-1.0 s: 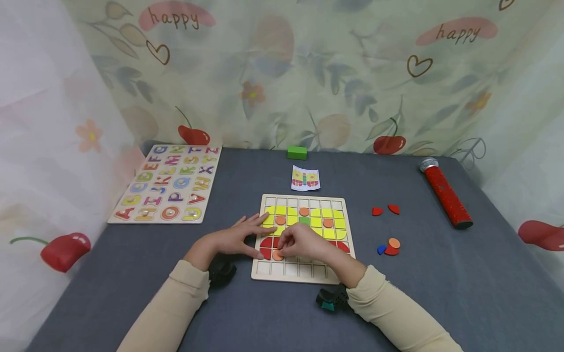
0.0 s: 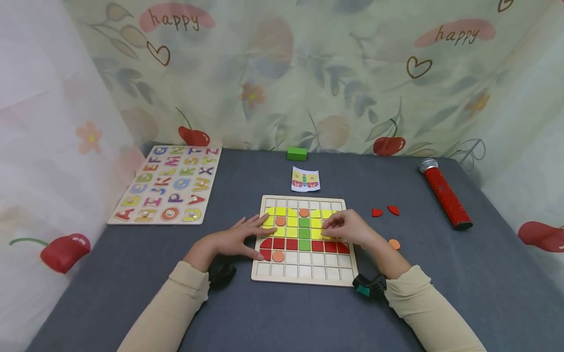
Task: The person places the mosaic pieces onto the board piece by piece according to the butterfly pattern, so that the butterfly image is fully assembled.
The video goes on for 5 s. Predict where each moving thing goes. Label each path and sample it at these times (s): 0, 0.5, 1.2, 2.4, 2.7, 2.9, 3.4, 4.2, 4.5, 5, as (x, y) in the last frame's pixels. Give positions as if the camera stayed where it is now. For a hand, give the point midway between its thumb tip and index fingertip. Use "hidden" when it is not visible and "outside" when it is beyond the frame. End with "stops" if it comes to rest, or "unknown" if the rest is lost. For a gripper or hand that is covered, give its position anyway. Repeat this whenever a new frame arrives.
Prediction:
red quarter-circle mosaic piece: (377, 212) (377, 212) (376, 212) (334, 227) (314, 238) (304, 245) (292, 255) stops
right hand: (321, 229) (356, 204) (371, 211) (334, 222) (313, 233) (304, 239) (294, 250) (293, 252) (303, 246) (339, 238)

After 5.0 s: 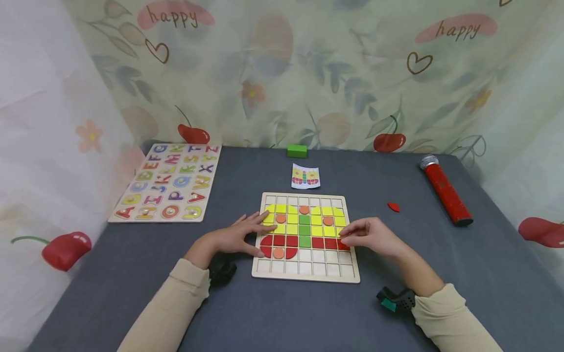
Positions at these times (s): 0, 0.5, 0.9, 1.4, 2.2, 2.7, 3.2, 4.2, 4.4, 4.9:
blue semicircle mosaic piece: (381, 248) (381, 248) (381, 249) (382, 250) (359, 239) (320, 245) (304, 253) stops
right hand: (339, 236) (375, 236) (376, 243) (374, 249) (351, 238) (320, 242) (306, 253) (326, 245) (342, 242) (381, 239)

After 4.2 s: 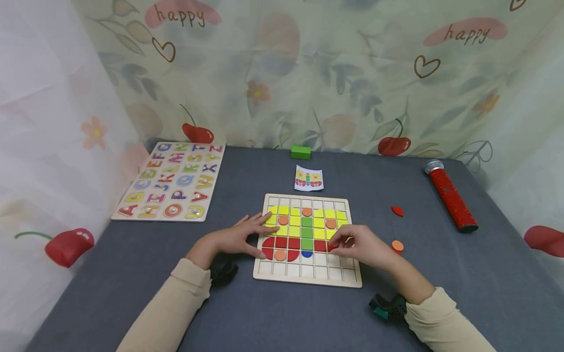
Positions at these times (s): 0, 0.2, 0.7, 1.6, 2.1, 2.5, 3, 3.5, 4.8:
red quarter-circle mosaic piece: (394, 254) (394, 254) (394, 254) (392, 253) (381, 254) (358, 246) (329, 246) (321, 255) (321, 258)
right hand: (329, 247) (344, 246) (384, 243) (386, 250) (374, 249) (353, 242) (327, 242) (321, 248) (367, 236)

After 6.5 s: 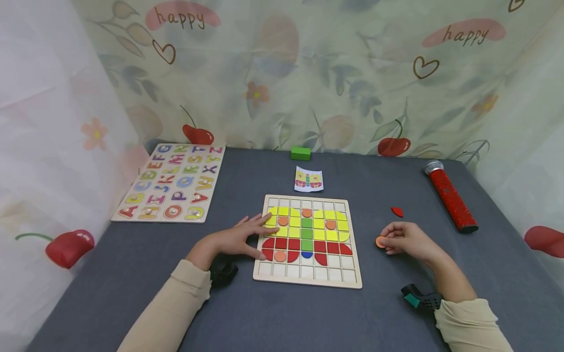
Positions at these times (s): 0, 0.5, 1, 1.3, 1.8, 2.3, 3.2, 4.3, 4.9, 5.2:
orange round mosaic piece: (382, 242) (361, 240) (340, 251) (334, 260) stops
red quarter-circle mosaic piece: (397, 211) (397, 211) (397, 211) (397, 211) (397, 211) (397, 211) (397, 211) (397, 213) (390, 214) (385, 216)
right hand: (375, 236) (356, 235) (337, 246) (333, 255) (334, 254) (358, 226) (394, 208) (393, 212) (387, 210) (380, 208)

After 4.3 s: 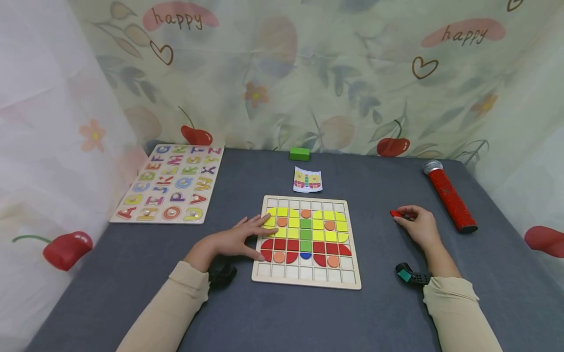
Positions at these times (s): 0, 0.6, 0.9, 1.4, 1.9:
red quarter-circle mosaic piece: (396, 213) (389, 214) (384, 217) (358, 236) hidden
right hand: (392, 212) (386, 211) (380, 208) (353, 231) unknown

